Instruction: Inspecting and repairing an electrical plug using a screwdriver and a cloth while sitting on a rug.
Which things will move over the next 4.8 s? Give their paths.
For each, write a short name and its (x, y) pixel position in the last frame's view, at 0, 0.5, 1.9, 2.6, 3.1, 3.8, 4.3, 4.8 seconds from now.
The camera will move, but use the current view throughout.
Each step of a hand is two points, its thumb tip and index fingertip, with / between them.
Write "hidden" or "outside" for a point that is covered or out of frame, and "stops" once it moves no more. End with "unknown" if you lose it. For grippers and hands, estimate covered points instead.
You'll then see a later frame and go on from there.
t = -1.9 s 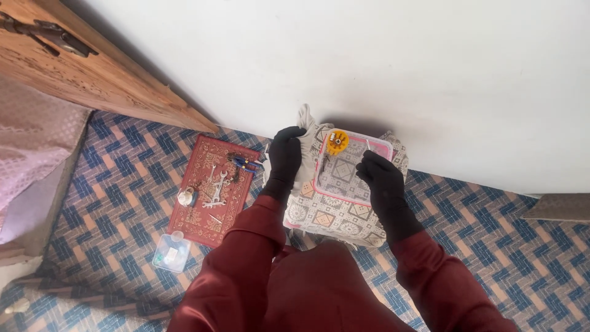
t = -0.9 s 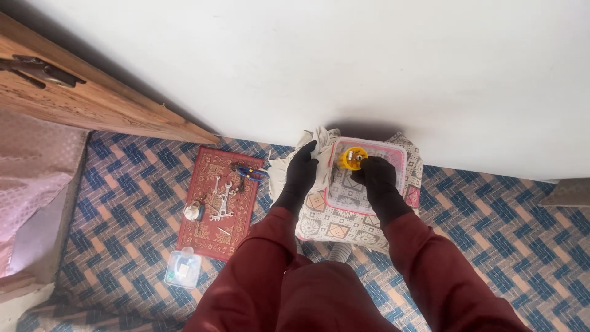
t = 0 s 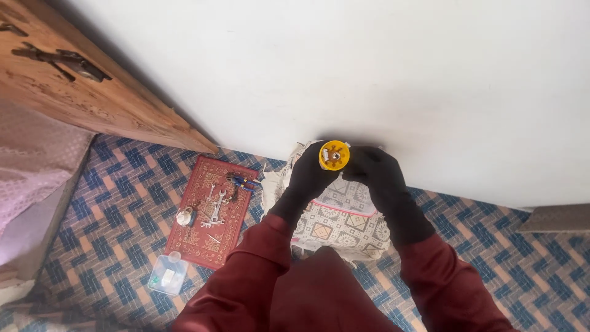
yellow round electrical plug: (334, 155) (253, 172) (127, 193) (125, 194) (122, 196) (152, 195) (275, 213) (334, 171)
thin metal screwdriver bit: hidden (303, 149) (128, 195) (113, 198) (96, 206) (149, 193) hidden hidden
left hand: (341, 168)/(335, 146) (271, 183)/(250, 158) (138, 204)/(109, 183) (134, 209)/(107, 185) (129, 209)/(105, 187) (156, 212)/(138, 186) (274, 229)/(272, 202) (291, 204)/(281, 179)
right hand: (357, 154)/(349, 153) (310, 159)/(302, 131) (138, 198)/(138, 190) (120, 198)/(118, 190) (100, 204)/(101, 195) (139, 207)/(130, 178) (255, 229)/(275, 197) (320, 181)/(334, 162)

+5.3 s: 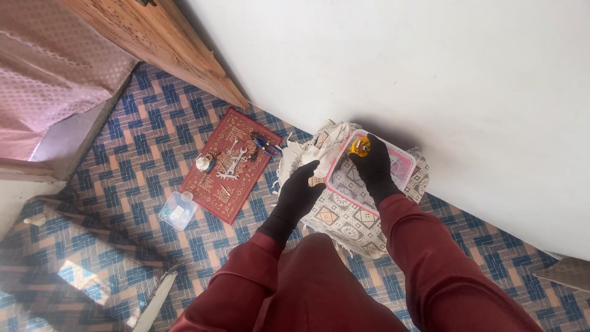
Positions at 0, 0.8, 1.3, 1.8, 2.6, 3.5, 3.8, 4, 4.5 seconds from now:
yellow round electrical plug: (360, 147) (348, 144) (349, 140) (349, 140) (349, 140) hidden hidden hidden hidden
white cloth: (328, 152) (328, 152) (318, 154) (230, 154) (209, 204) (195, 217) (189, 207) (193, 196) (223, 187)
left hand: (323, 187)/(318, 162) (316, 182)/(308, 158) (254, 208)/(239, 190) (237, 197)/(203, 177) (185, 204)/(196, 206) (179, 224)/(181, 217) (178, 212)/(178, 209) (185, 201)/(186, 201) (224, 195)/(220, 197)
right hand: (349, 155)/(368, 133) (347, 147)/(351, 141) (317, 145)/(320, 145) (238, 148)/(241, 147) (204, 216)/(196, 195) (201, 210)/(203, 200) (213, 194)/(214, 189) (216, 179)/(217, 178) (229, 182)/(232, 180)

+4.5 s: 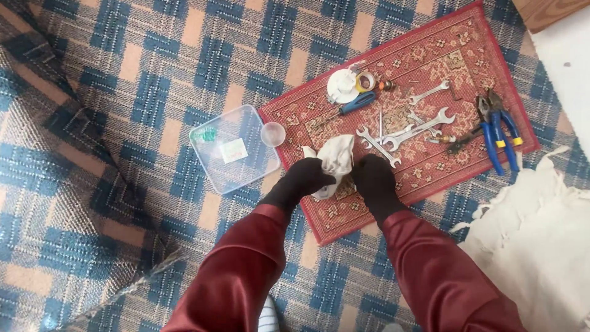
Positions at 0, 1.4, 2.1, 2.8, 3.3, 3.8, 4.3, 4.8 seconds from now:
white cloth: (333, 161) (308, 185) (354, 170) (374, 153) (374, 148) (360, 156) (387, 144) (390, 146)
thin metal screwdriver bit: hidden (325, 116) (317, 126) (350, 123) (387, 119) (389, 111) (371, 130) (373, 137)
left hand: (331, 183)/(320, 175) (329, 118)/(337, 118) (319, 128)/(325, 118) (359, 143)/(358, 146) (363, 144)/(358, 141) (345, 138)/(354, 135) (362, 145)/(361, 141) (357, 147)/(362, 144)
right hand: (354, 168)/(360, 168) (335, 145)/(338, 131) (366, 173)/(365, 162) (405, 127)/(392, 114) (401, 130)/(392, 121) (377, 140)/(376, 121) (409, 128)/(398, 111) (395, 127)/(389, 122)

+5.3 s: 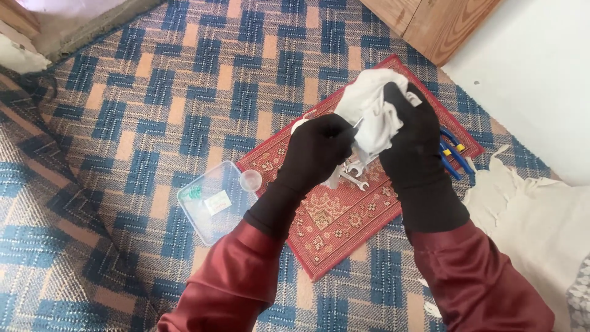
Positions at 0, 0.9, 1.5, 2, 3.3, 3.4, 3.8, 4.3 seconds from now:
white cloth: (372, 111) (340, 163) (353, 118) (423, 98) (354, 125) (356, 124) (403, 104) (346, 161)
thin metal screwdriver bit: (358, 124) (325, 132) (372, 94) (349, 114) (381, 91) (373, 99) (342, 127) (311, 119)
left hand: (352, 134)/(347, 143) (332, 119)/(322, 122) (341, 117)/(348, 114) (329, 126)/(320, 130) (337, 124)/(335, 136) (340, 122)/(340, 133) (317, 132)/(311, 132) (294, 112)/(288, 114)
right hand: (374, 120)/(370, 102) (336, 149)/(328, 138) (364, 112)/(354, 94) (454, 89)/(457, 68) (358, 109)/(351, 103) (370, 102)/(363, 100) (439, 73)/(411, 79) (344, 153)/(342, 117)

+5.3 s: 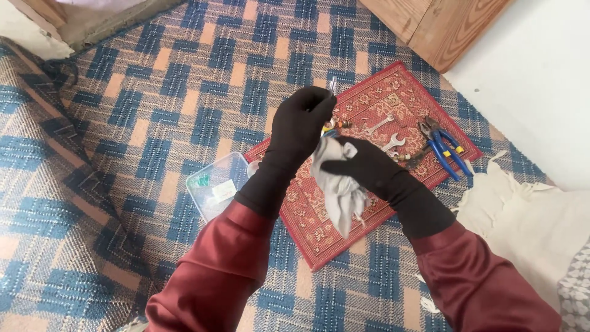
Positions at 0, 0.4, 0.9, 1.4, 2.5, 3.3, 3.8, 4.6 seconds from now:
white cloth: (338, 182) (362, 138) (412, 111) (377, 144) (451, 110) (340, 129) (357, 137) (380, 137)
thin metal screwdriver bit: (332, 88) (339, 98) (348, 110) (348, 113) (364, 116) (331, 59) (348, 40) (365, 119)
left hand: (334, 104)/(332, 104) (345, 132)/(346, 122) (332, 123)/(322, 125) (322, 117)/(315, 115) (344, 127)/(336, 127) (308, 89)/(306, 96) (337, 91)/(340, 96) (352, 136)/(357, 129)
right hand: (329, 156)/(326, 143) (365, 120)/(359, 111) (381, 115)/(386, 97) (380, 131)/(388, 102) (428, 84)/(410, 78) (414, 117)/(400, 101) (362, 126)/(351, 114) (397, 105)/(391, 95)

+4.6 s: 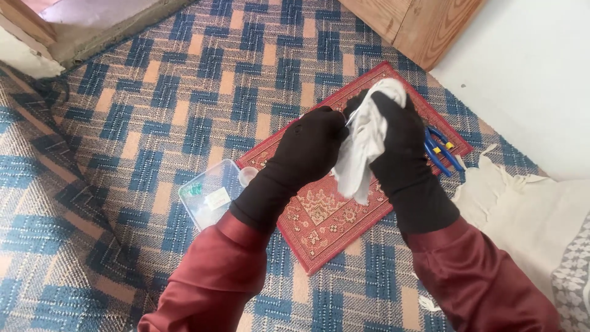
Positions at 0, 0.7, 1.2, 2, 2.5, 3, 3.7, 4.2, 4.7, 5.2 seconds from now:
white cloth: (367, 136) (377, 112) (340, 153) (347, 107) (518, 25) hidden hidden hidden hidden hidden
thin metal screwdriver bit: (350, 120) (363, 121) (356, 98) (396, 58) (444, 12) hidden hidden hidden hidden hidden
left hand: (339, 138)/(343, 130) (347, 137)/(342, 143) (339, 131)/(332, 136) (348, 141)/(349, 145) (418, 76)/(430, 87) unknown
right hand: (382, 104)/(376, 94) (390, 95)/(398, 67) (359, 136)/(348, 116) (350, 113)/(369, 85) outside unknown

